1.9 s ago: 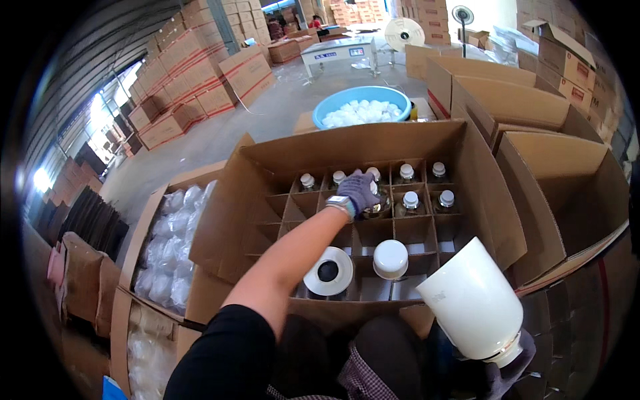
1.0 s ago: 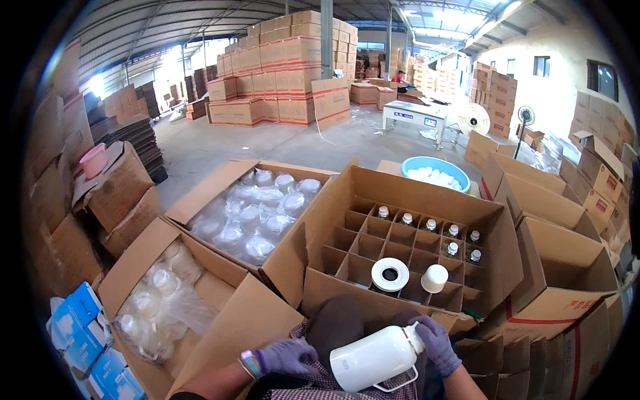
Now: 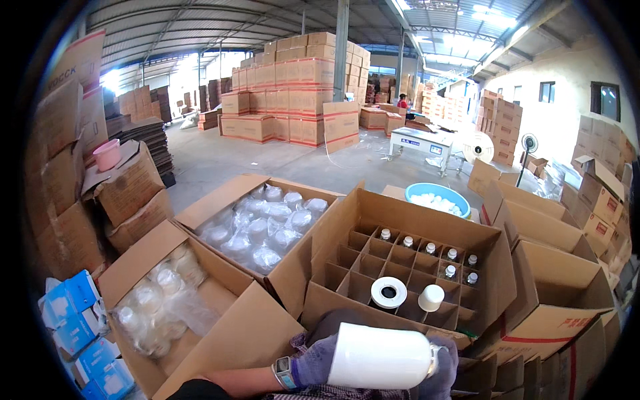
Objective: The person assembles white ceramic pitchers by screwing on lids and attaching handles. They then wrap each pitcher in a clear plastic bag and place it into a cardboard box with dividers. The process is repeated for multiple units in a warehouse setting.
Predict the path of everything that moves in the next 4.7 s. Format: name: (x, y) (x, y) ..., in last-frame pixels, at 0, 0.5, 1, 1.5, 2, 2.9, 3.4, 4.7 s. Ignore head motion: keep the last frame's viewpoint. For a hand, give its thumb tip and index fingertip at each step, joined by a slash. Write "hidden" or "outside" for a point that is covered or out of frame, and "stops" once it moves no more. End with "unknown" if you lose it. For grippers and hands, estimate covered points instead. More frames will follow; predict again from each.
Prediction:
white pitcher with handle: (380, 358) (364, 362) (365, 325) (378, 351) (370, 351) (369, 357) (369, 356) (370, 361)
white base ring with black centre: (388, 292) (388, 292) (388, 292) (388, 292) (386, 318) (394, 289) (396, 301) (389, 334)
left hand: (358, 376)/(365, 344) (331, 353)/(349, 345) (338, 328)/(345, 313) (378, 356)/(380, 343) (377, 296)/(386, 283) (396, 311)/(389, 275) (406, 323)/(404, 275) (378, 352)/(393, 332)
right hand: (440, 351)/(431, 342) (429, 357)/(423, 348) (411, 364)/(413, 354) (382, 307)/(386, 285) (405, 288)/(397, 295) (399, 308)/(399, 288) (398, 302)/(403, 282) (418, 334)/(413, 318)

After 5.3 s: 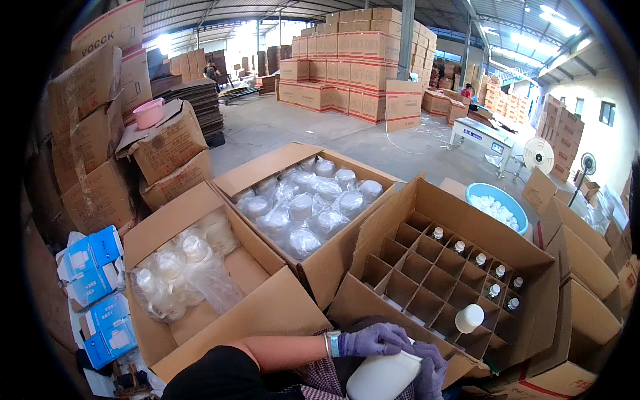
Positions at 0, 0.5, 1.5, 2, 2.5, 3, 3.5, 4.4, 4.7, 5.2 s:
white pitcher with handle: (384, 376) (386, 364) (364, 397) (396, 390) (390, 394) (385, 379) (382, 373) stops
white base ring with black centre: (408, 351) (407, 338) hidden hidden hidden (404, 355) (408, 350) (416, 346) stops
clear plastic bag: hidden hidden hidden (190, 250) (190, 250) (190, 250) (185, 242) (405, 273) (390, 295) (427, 277)
left hand: (398, 354)/(409, 352) (380, 321)/(384, 315) (351, 391)/(378, 374) (383, 397)/(395, 368) (385, 389)/(390, 361) (365, 389)/(374, 352) (188, 221)/(183, 219) (375, 262)/(355, 212) (346, 299)/(343, 290) (391, 278)/(397, 279)
right hand: (427, 353)/(416, 351) (418, 365)/(415, 355) outside/(357, 397) (404, 383)/(404, 361) (404, 392)/(407, 359) (406, 372)/(399, 337) (417, 366)/(420, 342) (412, 274)/(411, 273) (387, 296)/(393, 289) (443, 305)/(454, 291)

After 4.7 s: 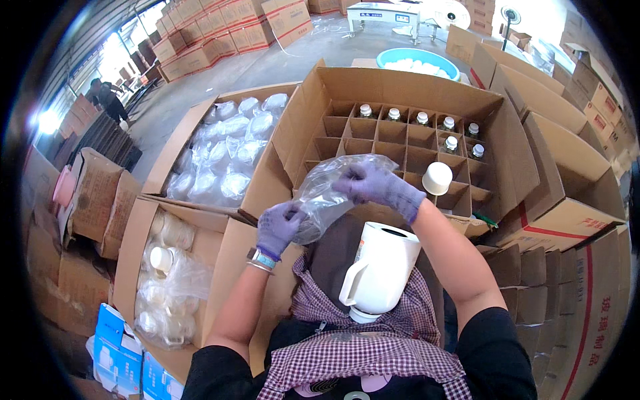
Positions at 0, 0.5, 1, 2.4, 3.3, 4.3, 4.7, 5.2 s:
white pitcher with handle: (381, 270) (381, 270) (376, 267) (543, 340) (550, 290) (547, 307) (546, 312) (548, 293)
clear plastic bag: (335, 190) (362, 154) (393, 223) (540, 339) (548, 291) (545, 307) (544, 312) (546, 293)
left hand: (303, 217)/(297, 209) (328, 173)/(336, 171) (344, 292)/(329, 271) (363, 230)/(373, 219) (323, 244)/(329, 227) (341, 249)/(343, 232) (322, 252)/(328, 236) (321, 232)/(328, 218)
right hand: (334, 193)/(339, 183) (402, 176)/(405, 157) (399, 310)/(400, 302) (549, 337)/(559, 341) (543, 306)/(557, 297) unknown

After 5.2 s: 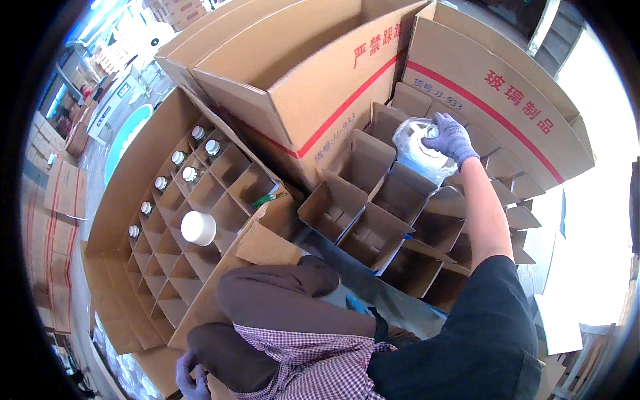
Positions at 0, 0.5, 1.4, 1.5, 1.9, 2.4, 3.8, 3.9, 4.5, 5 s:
white pitcher with handle: (424, 148) (453, 154) (402, 132) (403, 139) (414, 146) (420, 173) (441, 165) (439, 162) (417, 166) hidden
clear plastic bag: (422, 150) (449, 155) (396, 131) (397, 137) (409, 144) (418, 166) (443, 165) (441, 162) (417, 163) hidden
left hand: (199, 367)/(191, 352) (195, 363)/(189, 351) (203, 368)/(194, 353) (203, 368)/(193, 353) (318, 243)/(319, 205) (465, 267)/(474, 223) (208, 343)/(218, 310) (208, 343)/(218, 309) (203, 347)/(209, 312) (205, 339)/(187, 324)
right hand: (427, 140)/(438, 122) (470, 151)/(490, 144) (417, 128)/(436, 116) (418, 134)/(437, 124) (440, 164)/(461, 150) (430, 212)/(456, 186) (428, 168)/(436, 143) (422, 168)/(430, 143) (424, 163)/(430, 154) (202, 241)/(186, 212)

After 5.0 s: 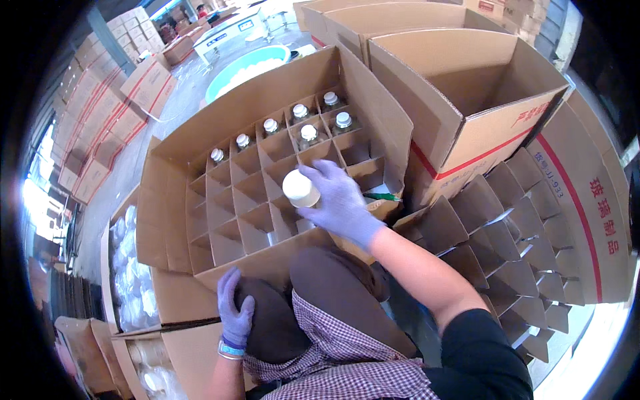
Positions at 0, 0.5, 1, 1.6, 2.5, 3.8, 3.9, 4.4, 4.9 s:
white cup-shaped lid: (301, 188) (505, 195) hidden hidden hidden hidden hidden hidden hidden
white pitcher with handle: (160, 383) (160, 383) (160, 383) (160, 383) (121, 395) (184, 303) (182, 301) (215, 310) (263, 328)
white cup-shaped lid: (153, 381) (153, 381) (153, 381) (153, 381) (112, 376) hidden hidden (287, 309) (315, 293)
left hand: (251, 297)/(237, 274) (237, 301)/(226, 278) (219, 319)/(201, 301) outside (124, 374)/(97, 372) (282, 328)/(283, 297) (283, 328)/(286, 294) (276, 332)/(263, 299) (223, 333)/(221, 324)
right hand: (304, 205)/(303, 170) (497, 205)/(527, 194) (512, 223)/(519, 213) (517, 193)/(523, 191) (322, 241)/(300, 225) (284, 332)/(250, 289) (291, 331)/(254, 288) (286, 292)/(274, 280) (303, 302)/(295, 279)

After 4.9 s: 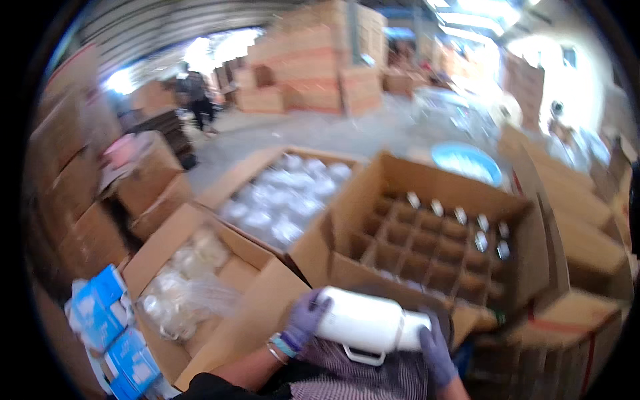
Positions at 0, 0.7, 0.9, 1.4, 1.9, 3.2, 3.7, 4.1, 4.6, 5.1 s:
white pitcher with handle: (362, 322) (322, 286) (352, 296) (375, 310) (435, 322) (471, 324) (383, 338) (412, 320) (363, 322) (357, 325)
white cup-shaped lid: (414, 331) (466, 263) stops
white base ring with black centre: hidden hidden hidden hidden (406, 248) (413, 263) stops
silvery glass liner with white stopper: (481, 243) (481, 243) (481, 243) (481, 243) (481, 243) (427, 274) (417, 293) (408, 310) (396, 331) (400, 330)
left hand: (329, 299)/(324, 293) (264, 279)/(288, 272) (296, 298)/(304, 288) (317, 296)/(325, 302) (407, 269)/(403, 253) (420, 292)/(429, 233) (340, 362)/(341, 325) (375, 319)/(377, 288) (363, 325)/(366, 285) (351, 324)/(350, 287)
right hand: (418, 327)/(419, 311) (433, 267)/(442, 247) (407, 301)/(391, 305) (420, 318)/(418, 303) (454, 366)/(478, 346) (519, 342)/(518, 329) (429, 325)/(432, 314) (468, 339)/(468, 318) (377, 355)/(426, 294) (381, 357)/(428, 301)

